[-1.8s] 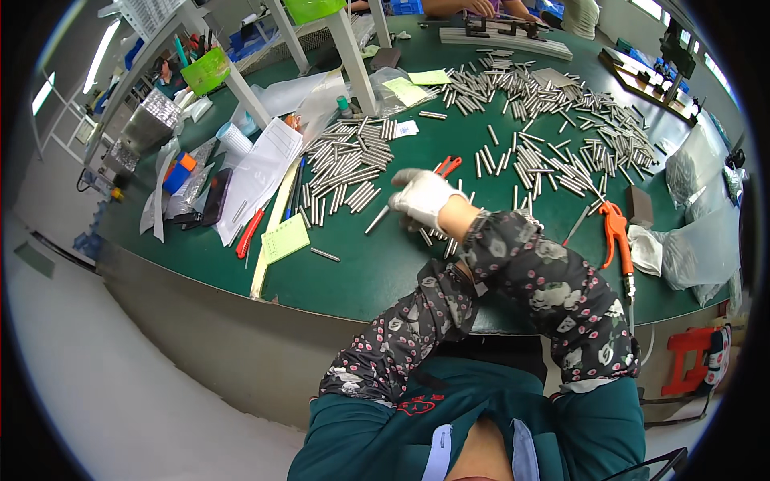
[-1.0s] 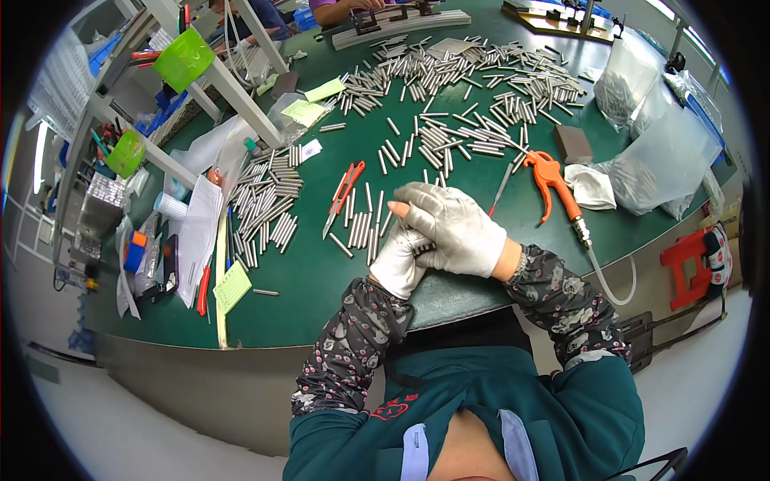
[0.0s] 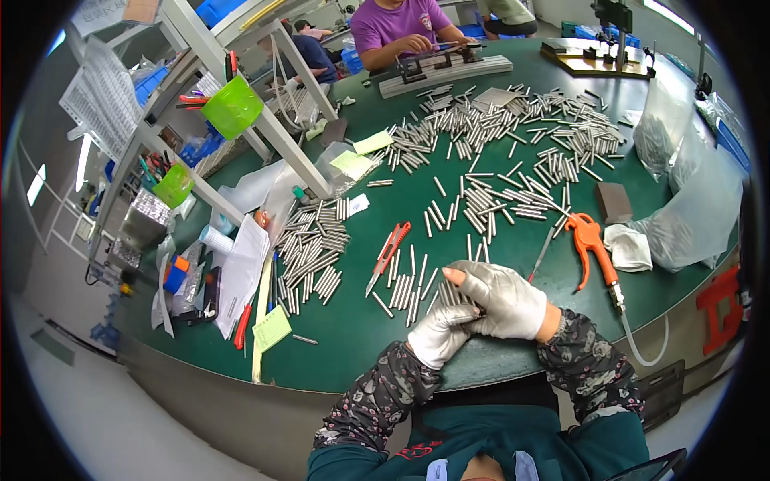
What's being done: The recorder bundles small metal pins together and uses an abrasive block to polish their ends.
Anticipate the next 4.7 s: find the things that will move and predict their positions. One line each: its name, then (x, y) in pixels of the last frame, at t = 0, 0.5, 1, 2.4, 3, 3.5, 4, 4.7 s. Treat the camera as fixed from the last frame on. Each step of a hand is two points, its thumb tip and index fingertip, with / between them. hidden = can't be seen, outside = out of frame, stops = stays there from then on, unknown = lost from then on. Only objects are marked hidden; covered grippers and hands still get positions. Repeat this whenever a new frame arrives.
bundle of metal pins: (455, 297) (454, 295) (456, 296) (458, 291) (442, 282) (446, 282) stops
left hand: (475, 314)/(478, 283) (474, 319)/(478, 284) (480, 317)/(483, 282) (479, 310)/(480, 282) (465, 293)/(441, 258) (461, 290)/(438, 257) stops
right hand: (469, 320)/(451, 271) (469, 315)/(451, 261) (468, 320)/(448, 267) (465, 320)/(450, 267) (467, 304)/(455, 259) (470, 292)/(456, 261) stops

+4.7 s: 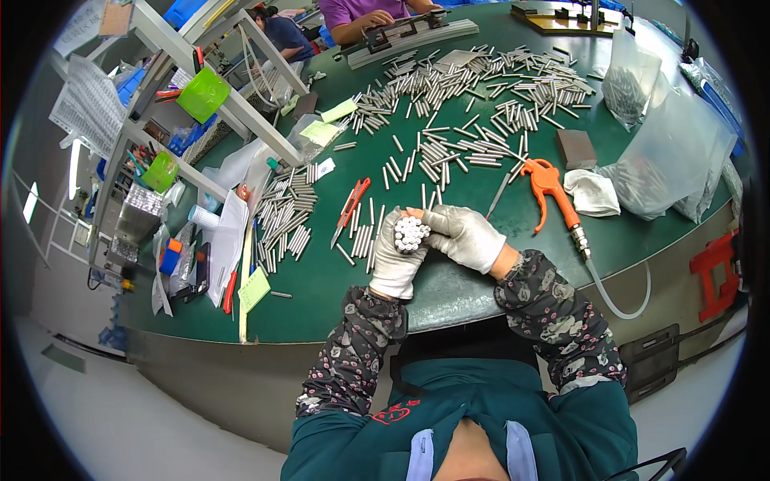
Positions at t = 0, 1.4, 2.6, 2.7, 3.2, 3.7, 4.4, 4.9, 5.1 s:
bundle of metal pins: (410, 233) (421, 239) (422, 241) (425, 238) (416, 238) (423, 242) (439, 241) stops
brown abrasive block: (576, 148) (576, 148) (576, 148) (576, 148) (576, 148) (576, 148) (579, 136) (476, 185) (459, 216)
left hand: (426, 241)/(401, 211) (433, 239)/(425, 214) (435, 250)/(421, 216) (438, 251)/(423, 215) (433, 248)/(411, 213) (422, 234)/(418, 216) (446, 245)/(445, 222) stops
right hand: (425, 241)/(409, 213) (439, 229)/(432, 220) (428, 219)/(436, 222) (436, 208)/(441, 209) (434, 218)/(433, 216) (497, 188)/(495, 181) (577, 144)/(585, 127) (482, 219)/(467, 178) (470, 232)/(456, 210)

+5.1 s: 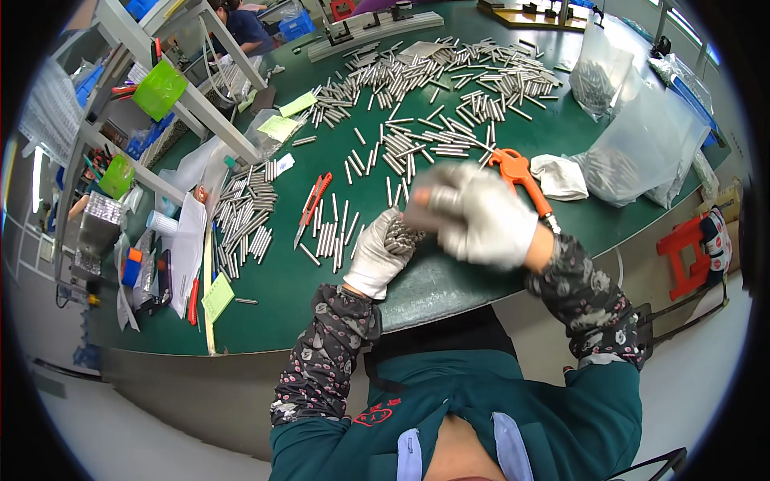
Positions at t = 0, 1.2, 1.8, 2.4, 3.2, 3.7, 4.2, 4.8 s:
bundle of metal pins: (402, 238) (395, 238) (401, 238) (395, 241) (402, 243) (403, 251) (404, 256) (406, 259)
brown abrasive block: (433, 210) (434, 222) (539, 143) (551, 158) (530, 136) (427, 203) (420, 213) (409, 215)
left hand: (417, 246)/(409, 214) (417, 248)/(411, 216) (410, 248)/(406, 219) (413, 255)/(400, 218) (417, 260)/(406, 220) (418, 270)/(416, 225) (418, 278)/(421, 231) (419, 277)/(424, 237)
right hand: (444, 227)/(428, 204) (455, 239)/(425, 201) (533, 153)/(540, 135) (426, 228)/(419, 218) (532, 154)/(531, 128) (447, 236)/(415, 191) (449, 242)/(411, 208) (439, 244)/(398, 213)

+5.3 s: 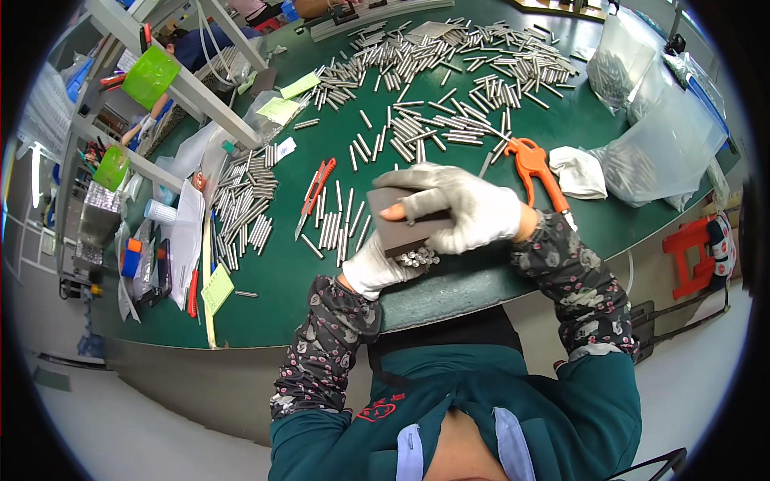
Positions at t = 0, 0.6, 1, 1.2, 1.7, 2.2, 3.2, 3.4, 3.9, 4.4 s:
bundle of metal pins: (416, 256) (410, 245) (412, 250) (412, 247) (413, 249) (412, 242) (399, 231) stops
brown abrasive block: (407, 220) (442, 199) (422, 209) (439, 204) (423, 211) (560, 128) (577, 146) stops
left hand: (432, 271)/(435, 225) (426, 268)/(423, 227) (426, 271)/(430, 223) (430, 268)/(431, 225) (428, 268)/(430, 222) (426, 266)/(426, 217) (418, 238)/(410, 212) (414, 238)/(410, 218) (421, 240)/(407, 213) (419, 243)/(408, 207)
right hand: (434, 247)/(392, 217) (467, 230)/(430, 188) (449, 237)/(408, 200) (463, 232)/(424, 196) (447, 240)/(409, 203) (557, 139)/(563, 122) (426, 231)/(419, 221) stops

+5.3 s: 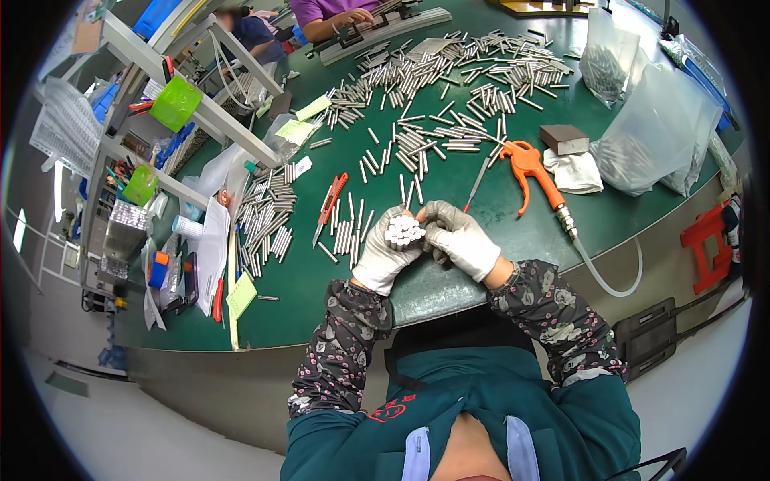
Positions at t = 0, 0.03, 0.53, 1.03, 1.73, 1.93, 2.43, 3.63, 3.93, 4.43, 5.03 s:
bundle of metal pins: (403, 232) (403, 232) (401, 232) (404, 232) (397, 232) (402, 227) (388, 224) (400, 224) (402, 223) (402, 221) (396, 225)
brown abrasive block: (563, 139) (563, 139) (563, 139) (563, 139) (563, 139) (555, 132) (413, 224) (455, 162) (448, 163) (454, 172) (419, 209)
right hand: (430, 231)/(419, 224) (430, 231)/(419, 223) (429, 232)/(418, 224) (430, 231)/(419, 223) (505, 167)/(496, 145) (544, 144)/(563, 123) (436, 249)/(403, 206) (464, 188)/(453, 146) (462, 194)/(447, 147) (458, 194)/(457, 156) (428, 237)/(418, 194)

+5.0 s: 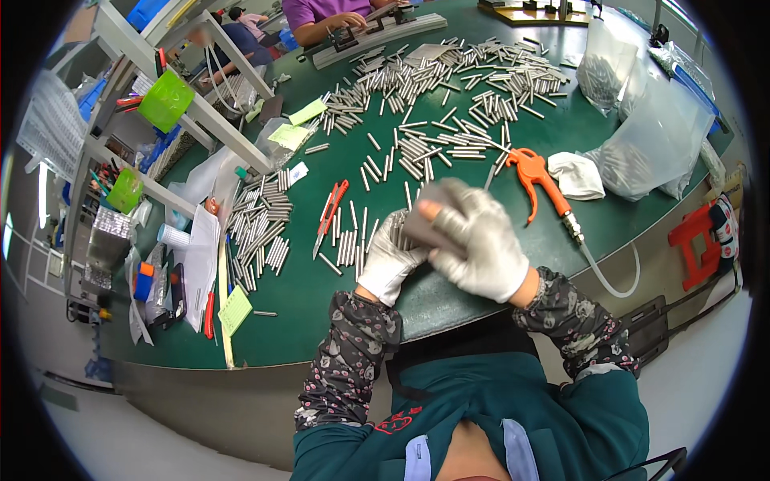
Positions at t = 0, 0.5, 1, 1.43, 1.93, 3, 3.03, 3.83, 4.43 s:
bundle of metal pins: (405, 237) (407, 233) (410, 237) (428, 246) (423, 245) stops
brown abrasive block: (436, 220) (564, 148) (569, 159) (569, 159) (569, 159) (569, 159) (569, 159) (569, 159) (560, 151)
left hand: (436, 248)/(419, 217) (431, 251)/(419, 227) (435, 255)/(417, 219) (445, 267)/(429, 230) (443, 266)/(423, 228) (443, 257)/(425, 223) stops
right hand: (442, 249)/(433, 205) (558, 159)/(570, 140) (426, 259)/(422, 209) (432, 262)/(424, 224) (433, 261)/(430, 230) (434, 254)/(433, 227) (434, 254)/(433, 228) (441, 246)/(436, 226) (548, 151)/(564, 121)

